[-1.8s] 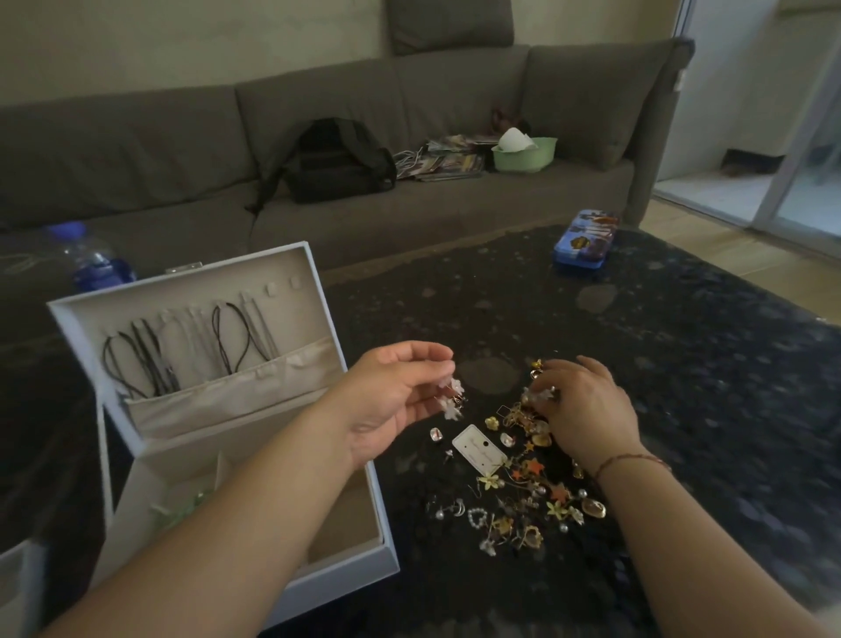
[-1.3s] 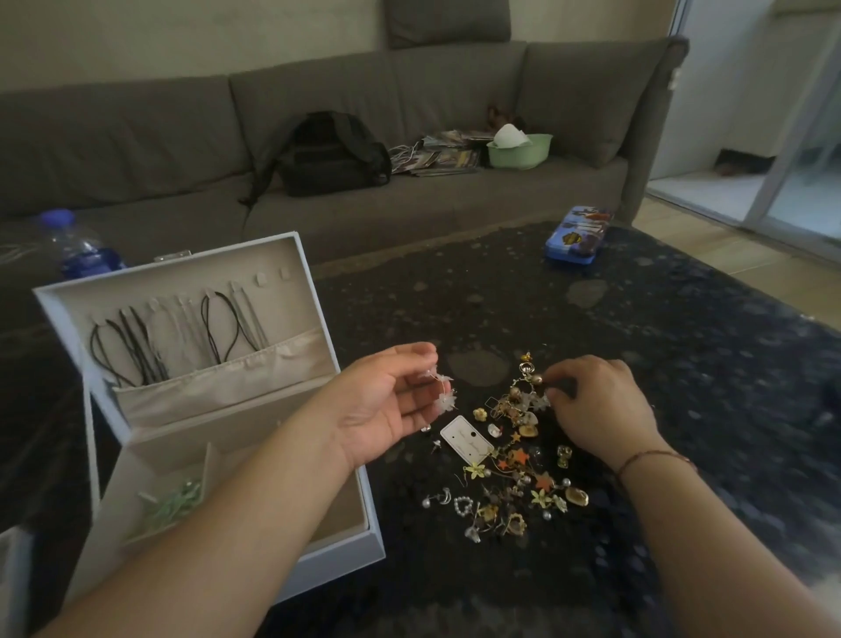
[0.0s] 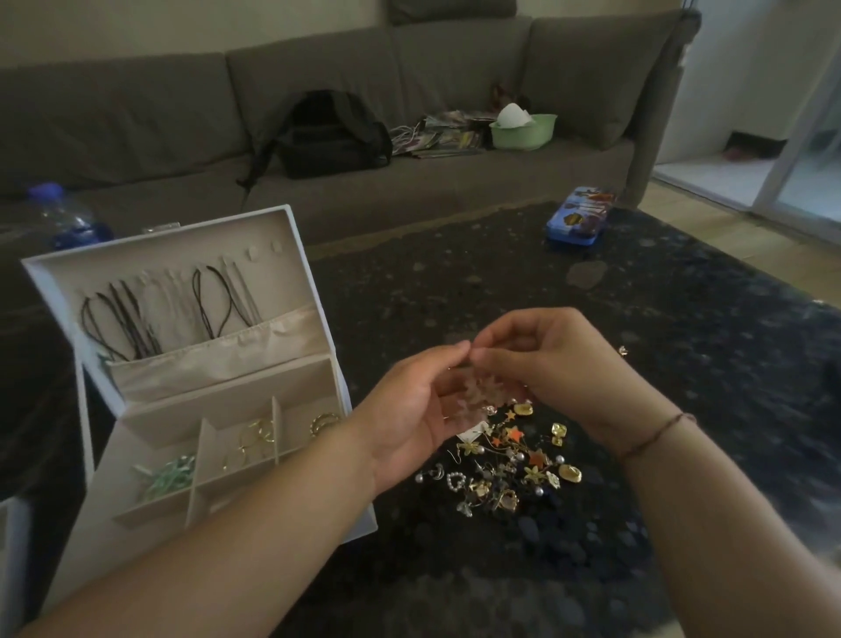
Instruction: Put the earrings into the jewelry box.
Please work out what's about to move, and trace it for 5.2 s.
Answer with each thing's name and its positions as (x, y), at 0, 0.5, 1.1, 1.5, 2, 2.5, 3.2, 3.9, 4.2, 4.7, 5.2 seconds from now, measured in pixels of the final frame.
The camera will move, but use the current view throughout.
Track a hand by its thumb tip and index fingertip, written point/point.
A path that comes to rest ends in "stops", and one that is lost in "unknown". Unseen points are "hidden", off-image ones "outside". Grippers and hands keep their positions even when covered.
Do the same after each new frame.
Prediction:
pale translucent flower earring: (472, 395) (326, 405) hidden hidden hidden hidden hidden hidden hidden hidden hidden
pale translucent flower earring: (494, 391) (317, 432) hidden hidden hidden hidden hidden hidden hidden hidden hidden
orange star dangle earring: (536, 459) (536, 459) (536, 459) (536, 459) (536, 459) (556, 460) (597, 459) (610, 464) (604, 466) hidden hidden
left hand: (469, 345)/(494, 358) (326, 390)/(330, 369) (151, 519)/(167, 511) (177, 539)/(171, 556) (242, 487)/(253, 480) (485, 440)/(487, 414) (479, 456)/(485, 444) (602, 436)/(618, 445) (537, 451)/(564, 459) (457, 415)/(472, 407) (476, 421)/(489, 405)
right hand: (469, 357)/(470, 355) (386, 355)/(387, 365) (362, 381)/(359, 391) (401, 350)/(395, 359) (536, 406)/(524, 400) (540, 489)/(525, 456) (608, 462)/(602, 459) (600, 411)/(603, 403) (594, 432)/(586, 425) (602, 478)/(595, 461) (600, 486)/(603, 477)

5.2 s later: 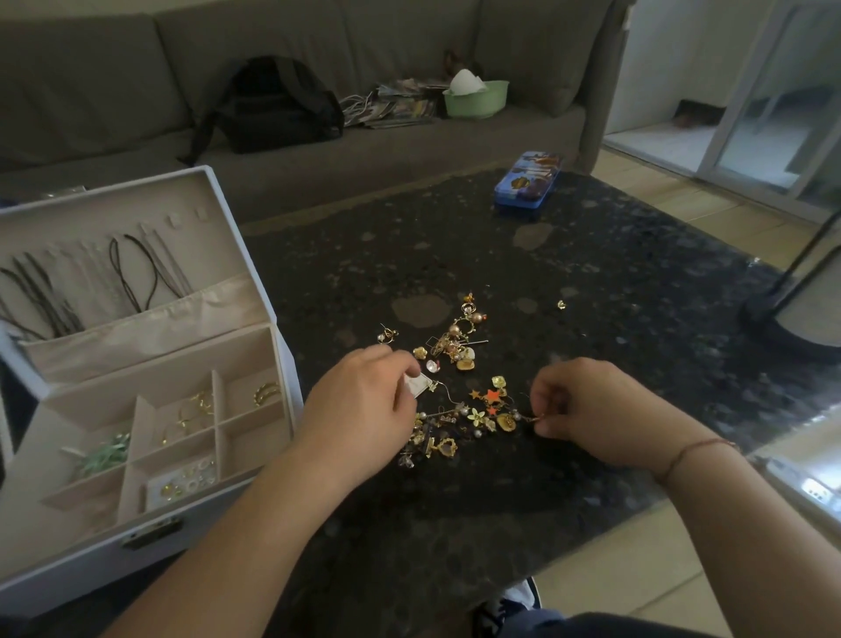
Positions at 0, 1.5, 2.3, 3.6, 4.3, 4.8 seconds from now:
orange star dangle earring: hidden (375, 359) (387, 481) (409, 574) (268, 591) (217, 591)
orange star dangle earring: (493, 396) (441, 352) (546, 402) (398, 439) (248, 508) (216, 488)
left hand: (412, 375)/(427, 360) (357, 326)/(396, 323) (356, 398)/(412, 414) (322, 453)/(445, 493) (176, 449)/(307, 470) (122, 456)/(277, 456)
right hand: (532, 427)/(532, 417) (439, 357)/(432, 339) (529, 389)/(502, 374) (375, 461)/(317, 445) (200, 540)/(230, 523) (145, 551)/(186, 532)

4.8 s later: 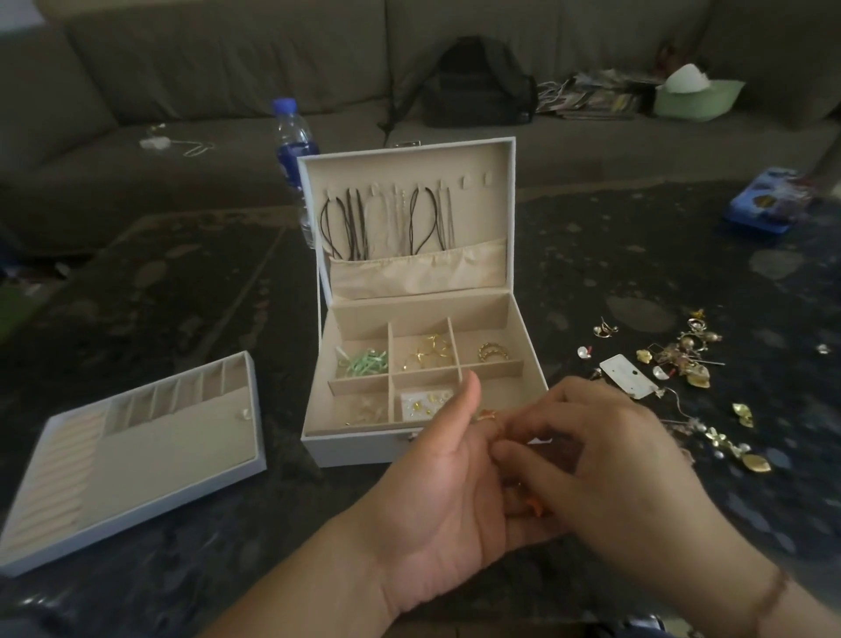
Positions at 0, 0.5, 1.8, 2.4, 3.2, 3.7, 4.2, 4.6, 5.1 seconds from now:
orange star dangle earring: (535, 505) (520, 500) hidden (504, 410) stops
orange star dangle earring: (493, 421) hidden hidden (510, 409) stops
yellow flower pearl earring: (644, 421) (644, 421) (644, 421) (644, 421) (764, 420) outside outside stops
left hand: (484, 371)/(578, 412) (494, 383)/(575, 401) (503, 418)/(493, 414) (648, 491)/(648, 484) (692, 436)/(686, 405) (677, 470)/(678, 445) (673, 470)/(675, 443) (665, 470)/(668, 457) (657, 478)/(660, 468)
right hand: (499, 452)/(506, 449) (483, 450)/(488, 447) (482, 385)/(492, 393) (676, 419)/(666, 414) (750, 388)/(751, 402) (812, 410)/(815, 410) (829, 430)/(830, 423) outside (718, 439)/(736, 440)

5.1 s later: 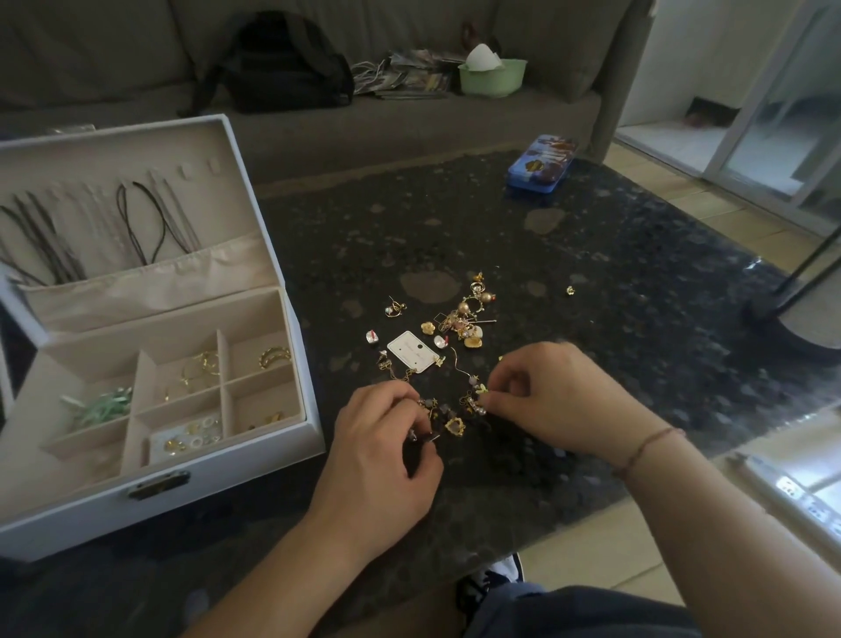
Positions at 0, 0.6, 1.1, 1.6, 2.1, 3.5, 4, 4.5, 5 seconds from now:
yellow flower pearl earring: (480, 393) (480, 395) (481, 397) (476, 393) (509, 360) hidden hidden hidden hidden
jewelry box insert tray: outside outside outside outside outside outside outside outside (226, 360)
beige rectangular tray cover: outside outside outside outside outside outside outside outside (283, 365)
left hand: (430, 448)/(426, 438) (442, 449)/(432, 441) (444, 447)/(434, 439) (444, 446)/(434, 439) (523, 373)/(513, 329) outside outside outside outside
right hand: (472, 396)/(489, 392) (488, 385)/(477, 382) (493, 381)/(482, 388) (477, 375)/(475, 373) (516, 350)/(510, 367) (128, 470)/(133, 434) outside outside (196, 462)/(226, 338)

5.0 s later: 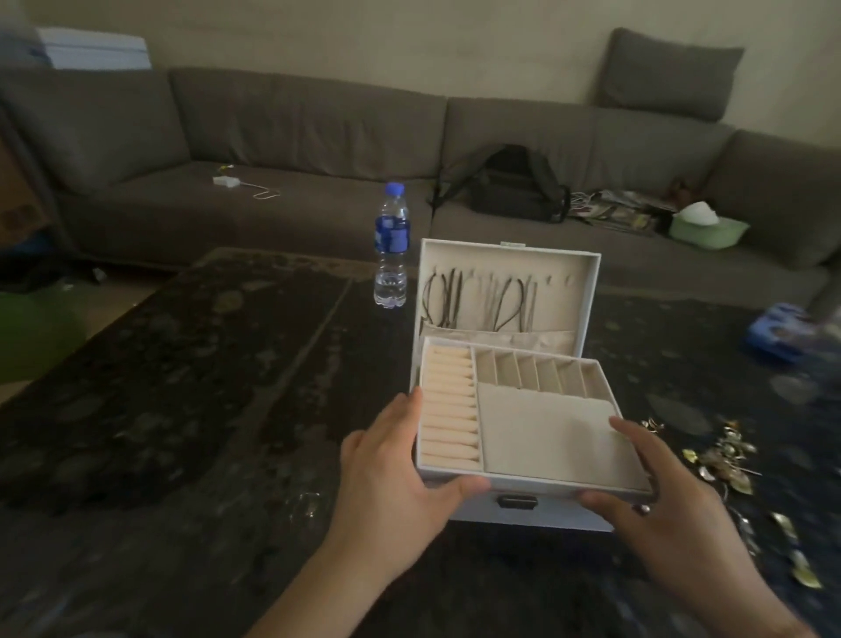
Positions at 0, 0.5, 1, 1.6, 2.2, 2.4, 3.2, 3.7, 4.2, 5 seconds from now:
jewelry box insert tray: (523, 418) (518, 418) (513, 425) (520, 456) stops
beige rectangular tray cover: (555, 438) (546, 429) (539, 438) (533, 452) (427, 374) (404, 417) (396, 433) (399, 464) (404, 488) (404, 488)
left hand: (490, 476)/(436, 379) (485, 473)/(435, 384) (474, 470)/(414, 386) (469, 474)/(430, 400) (361, 380)/(397, 378) (375, 398)/(399, 399) (454, 493)/(460, 490) (481, 524)/(471, 517) (642, 567)/(616, 551) outside
right hand: (576, 500)/(605, 416) (571, 484)/(583, 433) (578, 494)/(570, 440) (596, 437)/(595, 448) (418, 365)/(438, 321) (395, 471)/(400, 417) (556, 514)/(597, 464) (604, 548)/(642, 536) (840, 557)/(825, 525) outside

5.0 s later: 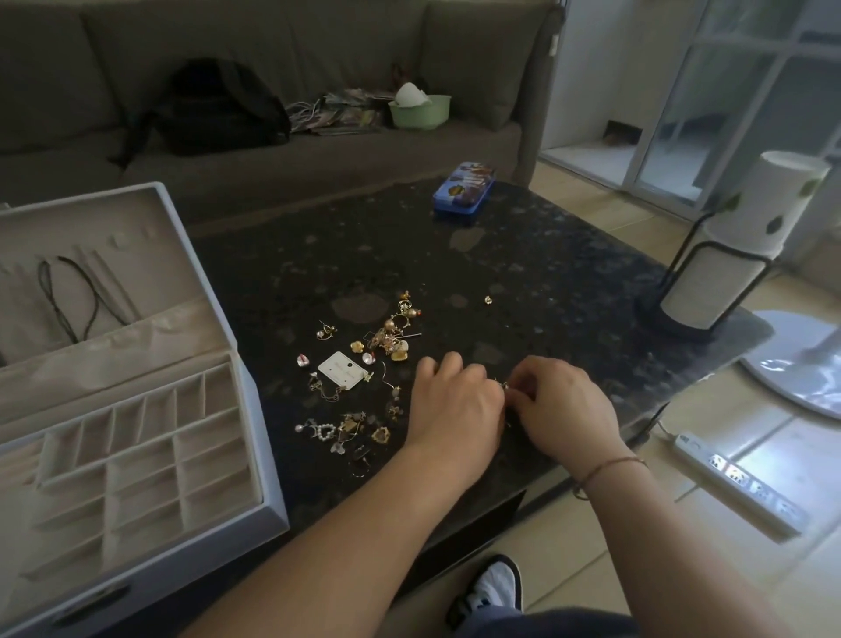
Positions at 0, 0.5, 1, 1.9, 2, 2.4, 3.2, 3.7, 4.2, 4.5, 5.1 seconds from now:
yellow flower pearl earring: hidden (377, 399) outside (38, 491) stops
yellow flower pearl earring: (506, 387) (499, 392) (372, 409) (3, 460) (3, 490) (37, 482) stops
left hand: (497, 390)/(488, 393) (373, 381)/(377, 400) outside (5, 483)/(29, 474) outside/(21, 466) outside/(19, 427) (14, 634)/(84, 438) (13, 621)/(72, 439) (32, 617)/(77, 448) (35, 608)/(79, 452) outside/(66, 439)
right hand: (507, 387)/(506, 380) (501, 396)/(508, 394) (387, 371)/(384, 370) (56, 450)/(9, 449) (48, 466)/outside (69, 467)/(31, 465) (355, 370)/(337, 365) (348, 387)/(341, 391) (305, 363)/(290, 358) (304, 380)/(290, 389) (300, 415)/(297, 405)

